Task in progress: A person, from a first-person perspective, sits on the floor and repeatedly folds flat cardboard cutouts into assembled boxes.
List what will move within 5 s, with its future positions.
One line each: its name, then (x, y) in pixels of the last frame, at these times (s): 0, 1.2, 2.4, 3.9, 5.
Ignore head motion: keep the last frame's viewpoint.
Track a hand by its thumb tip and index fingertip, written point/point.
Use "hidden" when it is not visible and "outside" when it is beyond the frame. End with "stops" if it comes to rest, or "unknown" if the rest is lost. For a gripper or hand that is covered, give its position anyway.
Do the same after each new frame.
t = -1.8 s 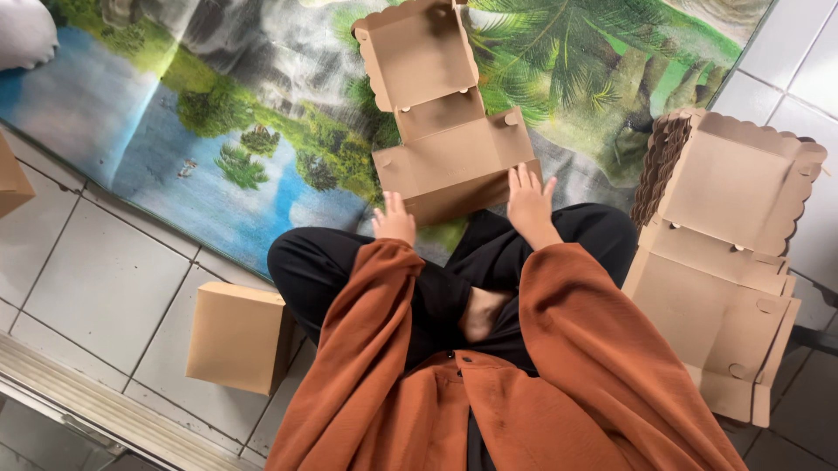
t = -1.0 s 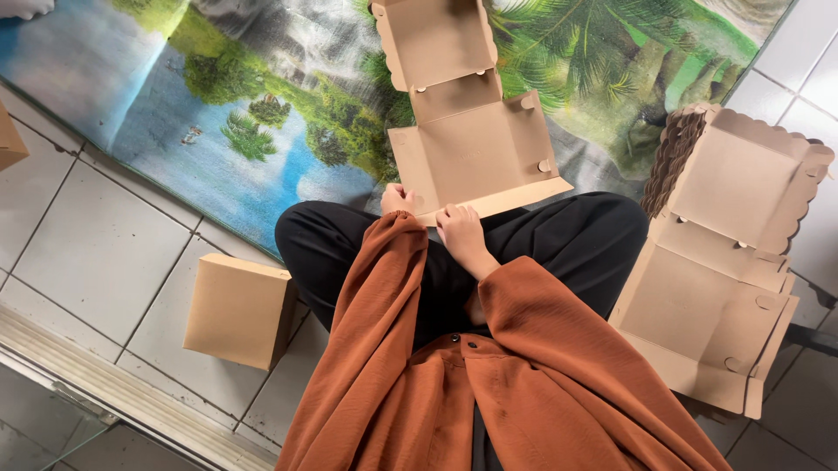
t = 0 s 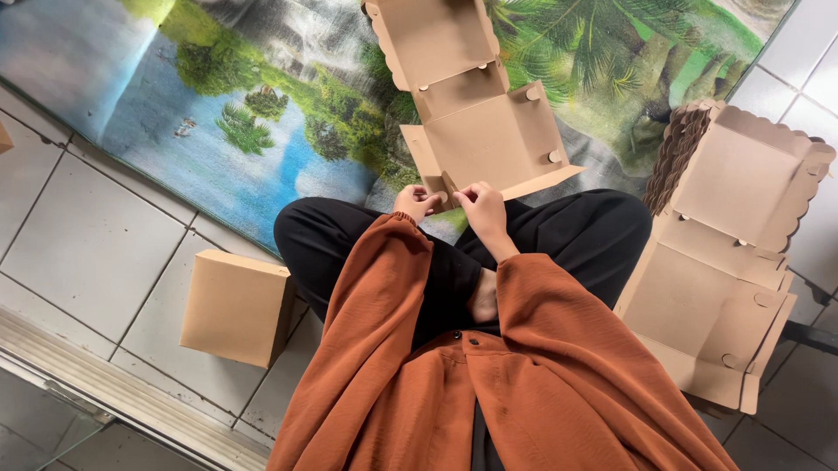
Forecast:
left hand: (440, 195)/(426, 191) (442, 196)/(427, 196) (442, 196)/(428, 194) (438, 190)/(438, 194) (404, 179)/(397, 176)
right hand: (456, 194)/(461, 196) (445, 199)/(445, 194) (449, 199)/(443, 193) (442, 197)/(439, 188) (523, 169)/(534, 160)

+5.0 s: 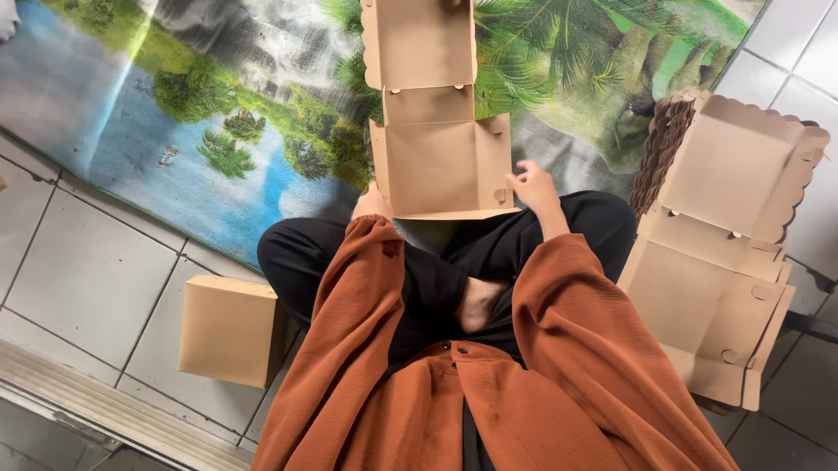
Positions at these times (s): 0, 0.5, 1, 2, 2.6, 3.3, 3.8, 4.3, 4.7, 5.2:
left hand: (387, 196)/(380, 192) (495, 212)/(495, 210) (465, 210)/(458, 210) (467, 206)/(465, 204) (467, 211)/(462, 195) (469, 207)/(468, 203) (444, 193)/(448, 182) (375, 177)/(367, 179) (392, 209)/(381, 186) (387, 206)/(384, 190)
right hand: (507, 176)/(518, 166) (498, 198)/(506, 189) (489, 198)/(496, 189) (469, 206)/(481, 189) (471, 204)/(479, 192) (460, 205)/(473, 201) (467, 207)/(478, 213) (479, 205)/(489, 215) stops

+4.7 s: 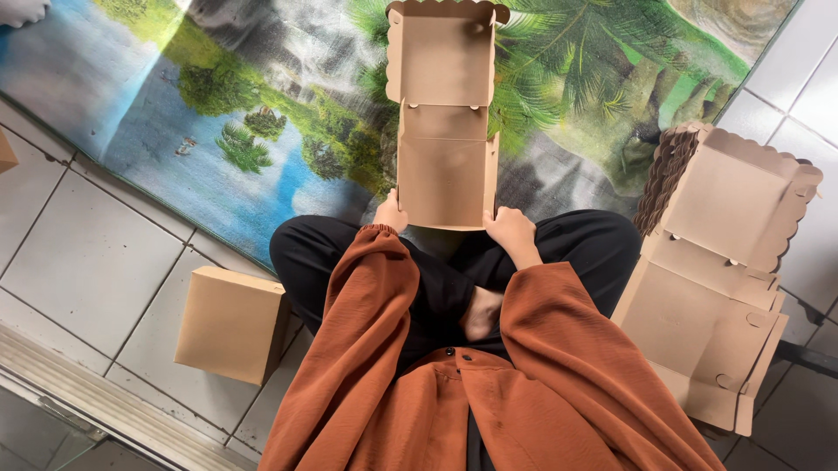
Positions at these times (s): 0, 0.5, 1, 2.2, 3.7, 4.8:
left hand: (402, 212)/(392, 190) (398, 209)/(395, 194) (424, 200)/(405, 186) (405, 155)/(404, 156) stops
right hand: (489, 213)/(498, 223) (493, 212)/(499, 221) (502, 209)/(520, 190) (412, 144)/(413, 138) (404, 151)/(401, 147) (404, 147)/(402, 150)

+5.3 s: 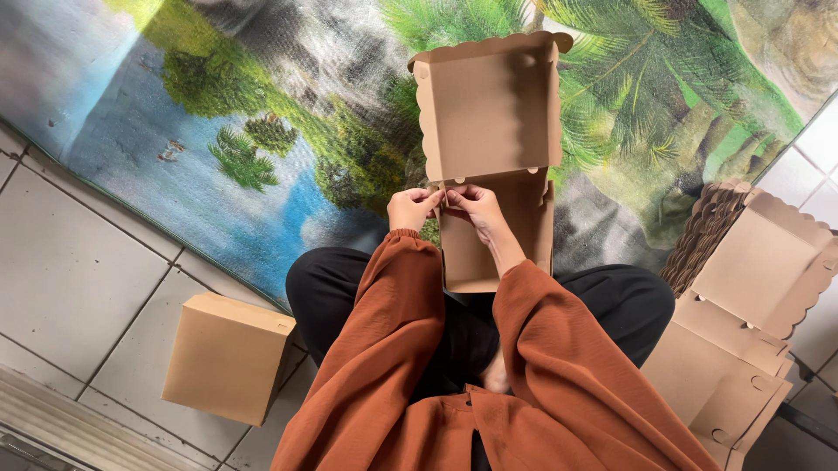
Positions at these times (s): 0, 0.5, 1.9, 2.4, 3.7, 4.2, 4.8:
left hand: (442, 196)/(435, 196) (431, 186)/(432, 194) (509, 199)/(495, 201) (542, 194)/(540, 190) (543, 202)/(548, 194) (546, 189)/(532, 188) (535, 196)/(531, 194)
right hand: (445, 190)/(448, 192) (443, 195)/(442, 194) (551, 195)/(554, 195) (562, 194)/(559, 198) (560, 192)/(564, 204) (567, 191)/(565, 196) (561, 192)/(563, 197)

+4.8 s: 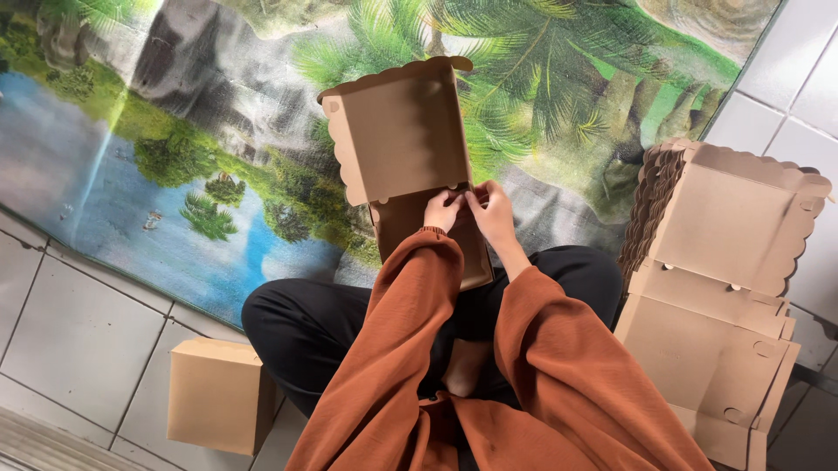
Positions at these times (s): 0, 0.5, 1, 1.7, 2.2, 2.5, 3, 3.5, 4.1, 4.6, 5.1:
brown cardboard box with scalloped lid: (412, 181) (414, 181) (412, 196) (412, 189) (412, 262) (422, 270) (447, 269) (438, 268) (462, 240) (473, 248) (475, 244)
left hand: (465, 196)/(464, 195) (464, 212)/(462, 204) (165, 67)/(173, 63) (284, 161)/(291, 160) (354, 271)/(335, 260) (361, 287)/(359, 285) (400, 294)/(397, 300) (388, 284)/(388, 294) (397, 281)/(393, 278) (409, 280)/(406, 280) (414, 283)/(412, 286)
right hand: (467, 188)/(474, 192) (470, 199)/(489, 186) (430, 151)/(438, 127) (379, 94)/(370, 83) (414, 242)/(389, 229) (439, 273)/(412, 265) (429, 316)/(427, 302) (412, 284)/(422, 277) (419, 260)/(420, 256) (424, 277)/(430, 271) (427, 278)/(433, 274)

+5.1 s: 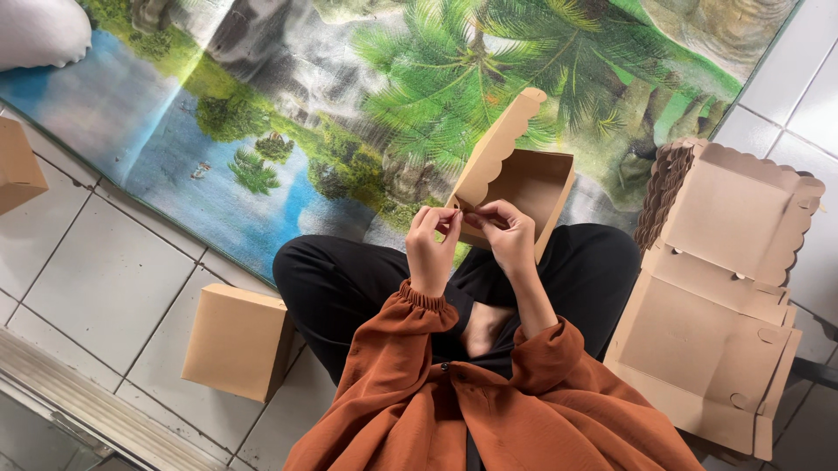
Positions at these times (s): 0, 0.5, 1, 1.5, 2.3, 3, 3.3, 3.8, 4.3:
brown cardboard box with scalloped lid: (513, 183) (514, 183) (509, 182) (501, 186) (485, 190) (484, 184) (457, 202) (445, 202) (435, 204)
left hand: (457, 213)/(454, 216) (455, 217)/(451, 220) (454, 229)/(458, 238) (456, 216)/(461, 212) (453, 209)/(457, 204) (463, 201)/(470, 211) (386, 184)/(391, 195) (388, 173)/(393, 161) (486, 180)/(473, 188)
right hand: (465, 217)/(470, 214) (467, 212)/(470, 203) (462, 217)/(464, 210) (466, 217)/(474, 217) (465, 222)/(469, 220) (468, 210)/(471, 212) (514, 214)/(525, 201) (498, 181)/(505, 161) (480, 195)/(484, 177)

